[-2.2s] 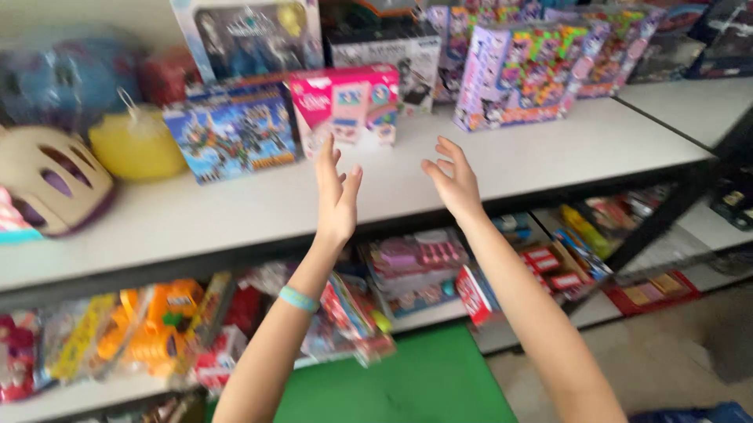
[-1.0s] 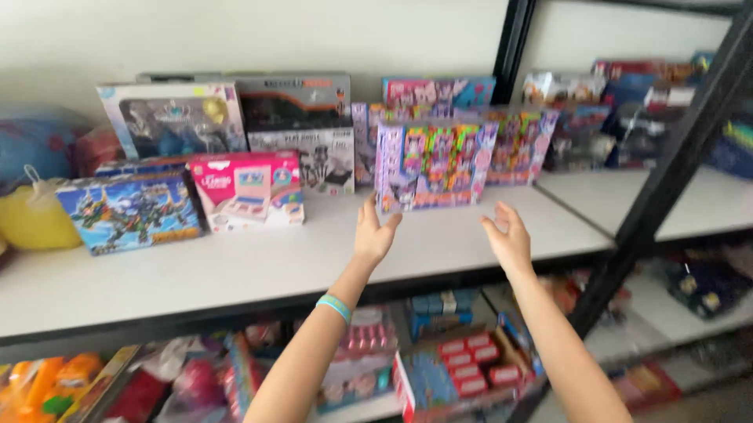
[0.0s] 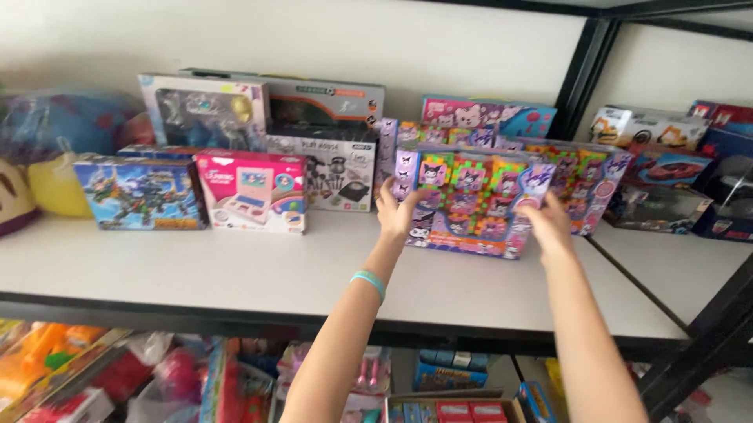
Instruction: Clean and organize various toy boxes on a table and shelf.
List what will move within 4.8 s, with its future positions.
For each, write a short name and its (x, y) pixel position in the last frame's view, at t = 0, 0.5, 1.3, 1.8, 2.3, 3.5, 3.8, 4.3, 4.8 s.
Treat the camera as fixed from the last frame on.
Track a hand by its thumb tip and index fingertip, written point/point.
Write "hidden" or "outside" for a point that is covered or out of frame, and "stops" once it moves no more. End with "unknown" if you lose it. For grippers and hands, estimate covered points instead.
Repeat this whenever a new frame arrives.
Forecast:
purple building blocks box: (471, 202) (424, 227) outside outside outside outside stops
purple building blocks box: (429, 137) (429, 137) (429, 137) (429, 137) (429, 137) (429, 137) (429, 137) (429, 137) (429, 185)
left hand: (423, 193)/(388, 178) (298, 248)/(296, 210) outside outside outside (307, 383)/(309, 325) (390, 308)/(384, 268) (391, 232)/(375, 214) (391, 214)/(372, 202)
right hand: (518, 209)/(526, 191) (526, 266)/(546, 233) outside outside outside (412, 393)/(406, 405) (464, 327)/(455, 323) (453, 248)/(463, 233) (454, 230)/(470, 218)

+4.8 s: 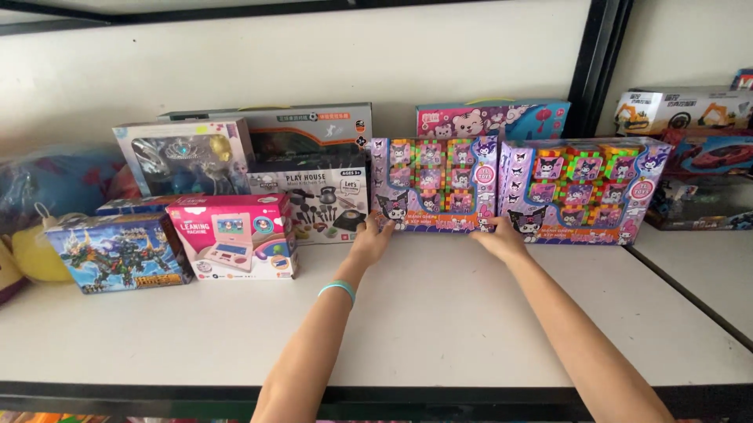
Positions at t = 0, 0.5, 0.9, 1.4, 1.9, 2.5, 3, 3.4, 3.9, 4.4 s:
purple building blocks box: (434, 184) (432, 181) (429, 181) (427, 197) (416, 200) (420, 229) (342, 377) outside outside outside
left hand: (393, 223)/(372, 210) (399, 219)/(378, 214) (404, 216)/(384, 214) (404, 221)/(387, 217) (413, 221)/(396, 215) (403, 234)/(403, 227) (285, 320)/(285, 293) outside outside outside
right hand: (472, 236)/(492, 220) (468, 234)/(483, 223) (478, 231)/(488, 228) (474, 229)/(482, 226) (465, 220)/(480, 213) (410, 276)/(469, 249) outside outside outside outside

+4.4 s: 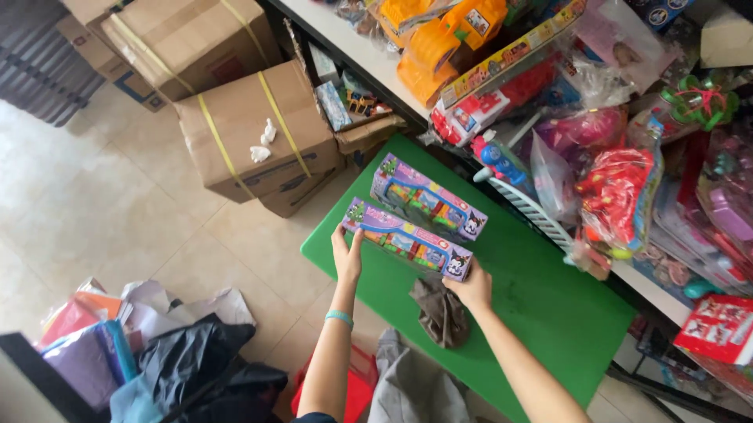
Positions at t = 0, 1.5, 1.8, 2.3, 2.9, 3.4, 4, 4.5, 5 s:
left hand: (360, 231)/(343, 222) outside outside outside outside outside outside unknown
right hand: (444, 280)/(460, 259) outside outside outside outside outside outside unknown

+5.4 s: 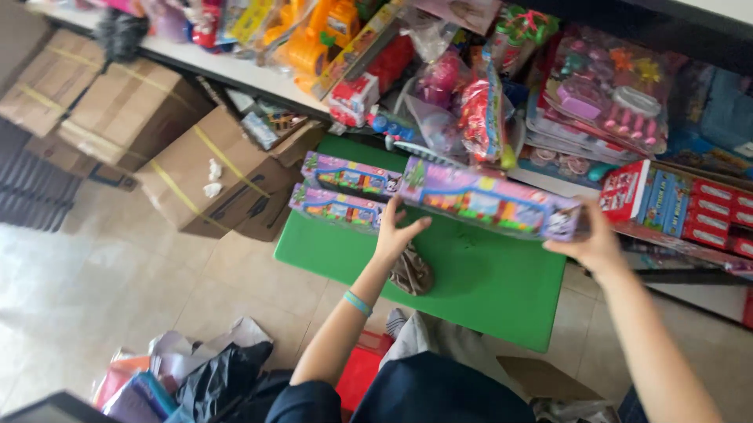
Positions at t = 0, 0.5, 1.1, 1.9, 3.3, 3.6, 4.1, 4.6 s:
purple building blocks box: (489, 202) (449, 219) (508, 219) stops
left hand: (425, 222)/(399, 194) (415, 221)/(392, 220) (420, 227)/(398, 215) (693, 190)/(718, 95) outside outside outside outside
right hand: (546, 246)/(570, 200) (488, 247)/(508, 219) (488, 253)/(513, 215) outside outside outside outside outside

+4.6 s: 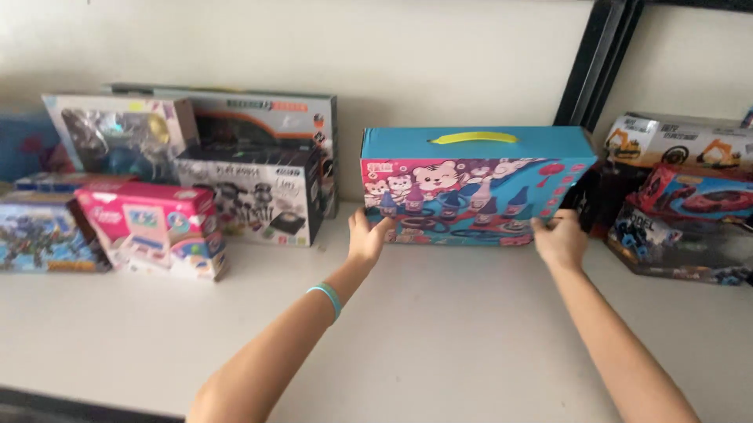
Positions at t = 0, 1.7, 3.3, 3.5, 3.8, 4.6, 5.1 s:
blue and pink ring toss box: (473, 188) outside outside outside outside outside outside
left hand: (393, 222)/(372, 210) outside unknown
right hand: (532, 223)/(554, 222) outside outside outside outside outside outside

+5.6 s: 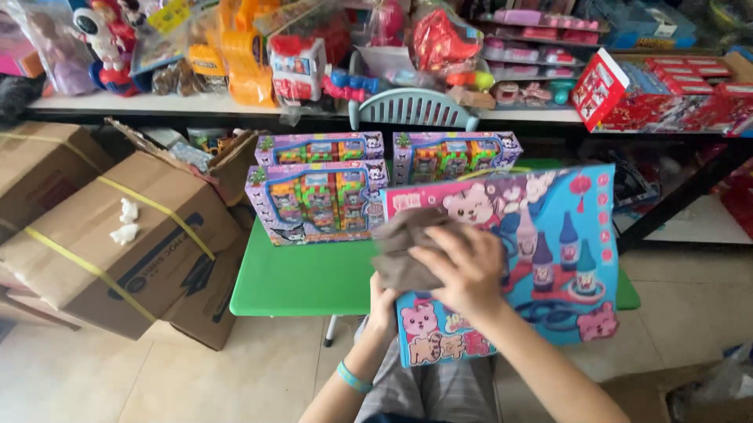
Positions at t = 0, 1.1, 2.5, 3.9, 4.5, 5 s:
blue and pink ring toss box: (508, 261) (464, 249) (503, 256) (475, 231) (486, 241) (512, 252)
gray-brown cleaning cloth: (414, 247) (510, 191) (416, 259) (475, 300) (557, 266) (440, 235)
left hand: (400, 279)/(400, 253) (375, 288)/(377, 252) (406, 278)/(408, 271) (386, 267)/(392, 240) (407, 286)/(399, 250) (425, 274)/(390, 205)
right hand: (425, 265)/(414, 243) (509, 222)/(507, 196) (431, 287)/(412, 262) (474, 307)/(462, 286) (540, 264)/(553, 247) (427, 255)/(441, 215)

